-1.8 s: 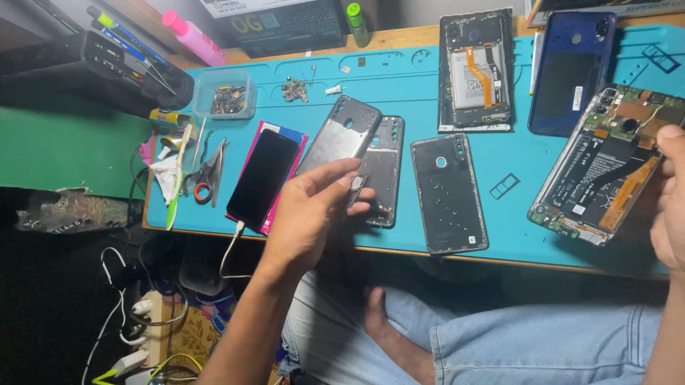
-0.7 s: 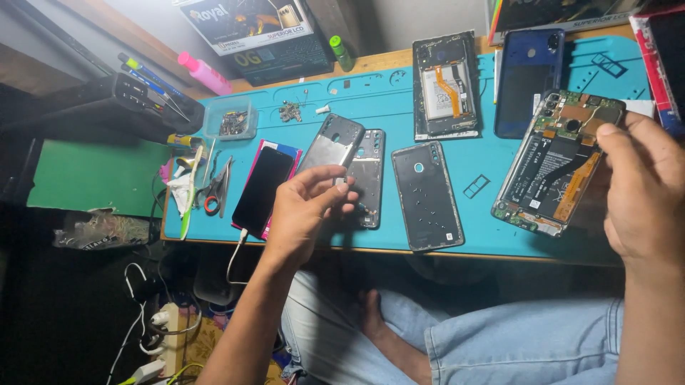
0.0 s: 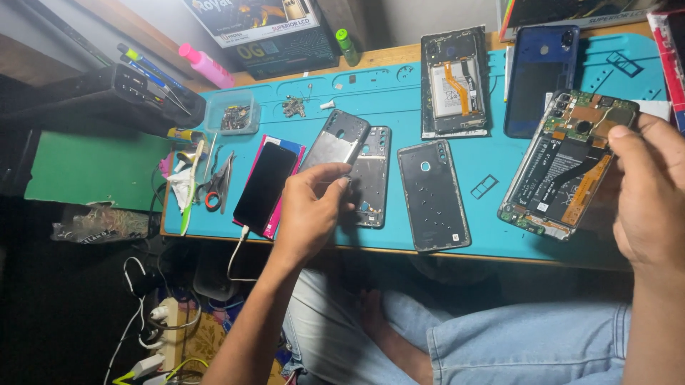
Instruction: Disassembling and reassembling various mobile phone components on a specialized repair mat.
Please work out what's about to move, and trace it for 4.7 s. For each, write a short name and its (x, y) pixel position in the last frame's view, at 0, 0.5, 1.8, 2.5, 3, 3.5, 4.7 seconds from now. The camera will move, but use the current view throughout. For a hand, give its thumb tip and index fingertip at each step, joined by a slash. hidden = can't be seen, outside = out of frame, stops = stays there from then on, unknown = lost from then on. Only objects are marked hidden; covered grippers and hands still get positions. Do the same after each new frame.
opened phone with black battery and green circuit board: (567, 166) (568, 163) (553, 151) (615, 165) (611, 161) stops
right hand: (620, 133)/(605, 120) (621, 129)/(610, 113) (601, 114)/(588, 115) (659, 116)/(639, 119) (669, 116)/(663, 110) outside (368, 186)/(368, 177)

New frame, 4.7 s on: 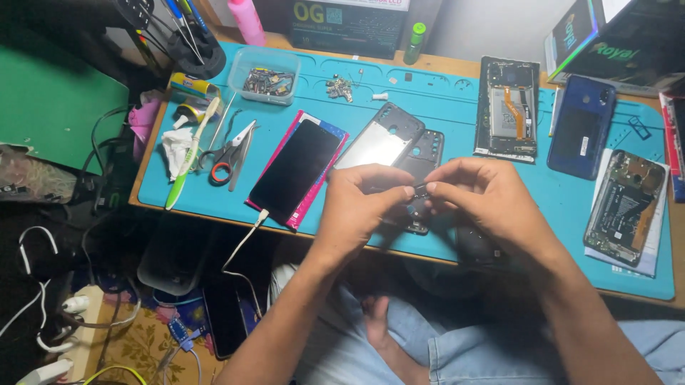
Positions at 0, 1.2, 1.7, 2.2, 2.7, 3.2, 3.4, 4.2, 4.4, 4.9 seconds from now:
small black speaker module: (420, 191) (549, 158) (429, 177) (421, 171) (422, 171) (421, 168) (421, 169) (416, 165) (417, 159) (417, 169)
left hand: (415, 190)/(413, 173) (433, 140)/(444, 133) (417, 181)/(417, 180) (412, 170)/(417, 171) (414, 172)/(415, 170) (403, 173)/(408, 169) (411, 173)/(417, 172) (400, 173)/(409, 167) (411, 168)/(411, 164) (400, 160)/(406, 152)
right hand: (426, 193)/(423, 183) (559, 162)/(558, 150) (442, 181)/(444, 175) (425, 181)/(431, 169) (424, 177)/(432, 168) (425, 178)/(429, 168) (427, 178)/(431, 167) (426, 171)/(428, 161) (420, 171)/(421, 162) (427, 173)/(430, 163)

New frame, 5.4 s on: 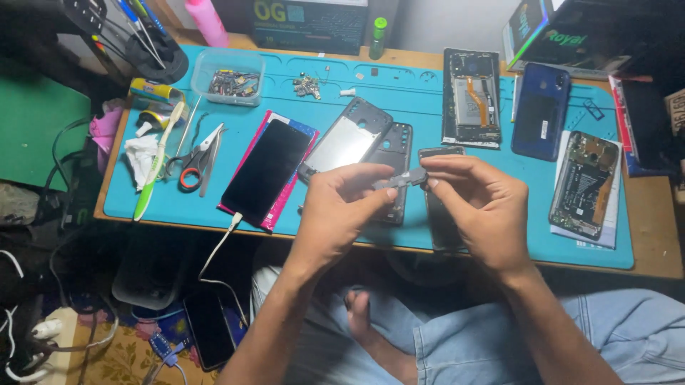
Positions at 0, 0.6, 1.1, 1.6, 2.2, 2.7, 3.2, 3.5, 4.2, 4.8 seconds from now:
opened phone with black battery and green circuit board: (585, 185) (585, 185) (585, 185) (584, 184) (604, 176) (533, 146) (562, 145) (551, 149) (542, 147) (538, 148)
small black speaker module: (402, 180) (445, 196) (430, 194) (401, 202) (400, 201) (485, 196) (510, 199) (525, 199) (516, 202) (515, 203)
left hand: (397, 193)/(390, 170) (431, 207)/(434, 187) (413, 212)/(406, 195) (387, 220)/(379, 208) (381, 214)/(371, 200) (462, 196)/(458, 182) (490, 195)/(485, 182) (494, 193)/(498, 180) (488, 189)/(479, 191) (489, 190)/(481, 190)
right hand: (430, 178)/(427, 162) (461, 189)/(469, 168) (585, 188)/(612, 183) (563, 183)/(622, 178) (602, 166)/(607, 143) (553, 193)/(540, 112) (565, 203)/(562, 107) (558, 205)/(560, 111) (545, 204)/(555, 111) (543, 201)/(554, 114)

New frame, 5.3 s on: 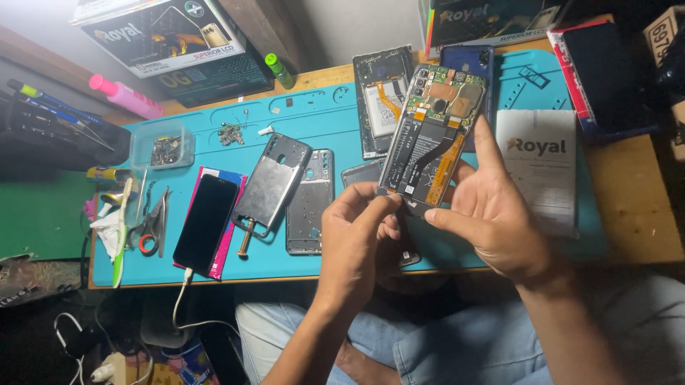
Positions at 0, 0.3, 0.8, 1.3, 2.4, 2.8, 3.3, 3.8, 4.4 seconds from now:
opened phone with black battery and green circuit board: (431, 139) (434, 137) (437, 133) (440, 136) (453, 123) stops
left hand: (396, 198)/(388, 196) (394, 196)/(387, 196) (396, 191)/(389, 186) (399, 198)/(399, 189) (398, 185)/(389, 166) (405, 186)/(406, 184) (406, 187)/(402, 181) (398, 187)/(397, 192) (397, 183)/(400, 193)
right hand: (425, 212)/(474, 103) (423, 213)/(481, 109) (422, 208)/(484, 104) (429, 211)/(485, 97) (429, 200)/(491, 86) (426, 203)/(492, 94) stops

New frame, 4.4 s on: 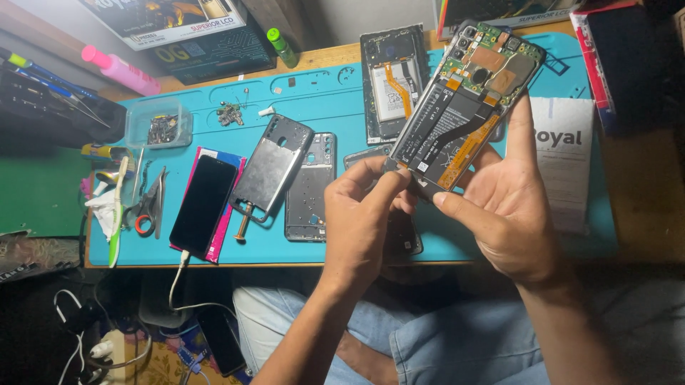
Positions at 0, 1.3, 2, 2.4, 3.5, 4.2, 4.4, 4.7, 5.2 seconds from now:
opened phone with black battery and green circuit board: (466, 110) (466, 107) (469, 107) (472, 104) (470, 114) (457, 130) (450, 131) (457, 129) (468, 126)
left hand: (405, 171)/(408, 182) (404, 168)/(404, 178) (405, 168)/(402, 182) (401, 169)/(405, 171) (398, 162)/(410, 170) (269, 215)/(238, 180) (281, 214)/(246, 176) (287, 204)/(255, 165) (278, 200)/(253, 169)
right hand: (434, 194)/(509, 78) (427, 188)/(511, 75) (428, 191)/(519, 79) (431, 188)/(521, 76) (445, 190)/(496, 75) (446, 197)/(473, 87) (442, 199)/(467, 86) (447, 195)/(474, 87) (454, 192)/(488, 80)

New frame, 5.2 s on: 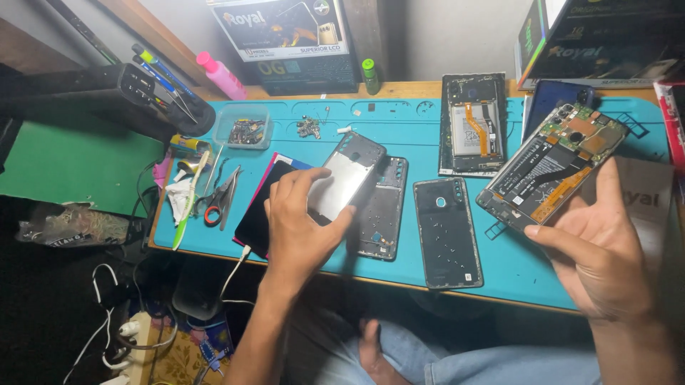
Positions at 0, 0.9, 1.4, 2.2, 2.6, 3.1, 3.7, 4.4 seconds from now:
opened phone with black battery and green circuit board: (552, 168) (520, 195) (529, 223) (520, 229) (490, 241) (427, 243) (410, 244) (467, 223)
small black speaker module: (508, 214) (489, 251) (491, 275) (495, 284) (480, 299) (431, 303) (412, 301) (450, 281)
gray phone midframe with silver plate: (345, 180) (494, 156) (456, 165) (424, 164) (368, 194) (360, 184) (360, 184) (366, 193)
left hand: (348, 210)/(330, 177) (476, 202)/(471, 182) (452, 198)/(447, 178) (420, 206)/(413, 185) (379, 221)/(355, 192) (405, 202)/(390, 174) (413, 205)/(404, 184) (374, 223)/(349, 196)
right hand: (529, 227)/(577, 129) (527, 243)/(553, 159) (572, 212)/(557, 202) (567, 209)/(575, 197) (532, 212)/(487, 189) (462, 205)/(425, 187) (410, 250)/(397, 199) (500, 194)/(479, 171)

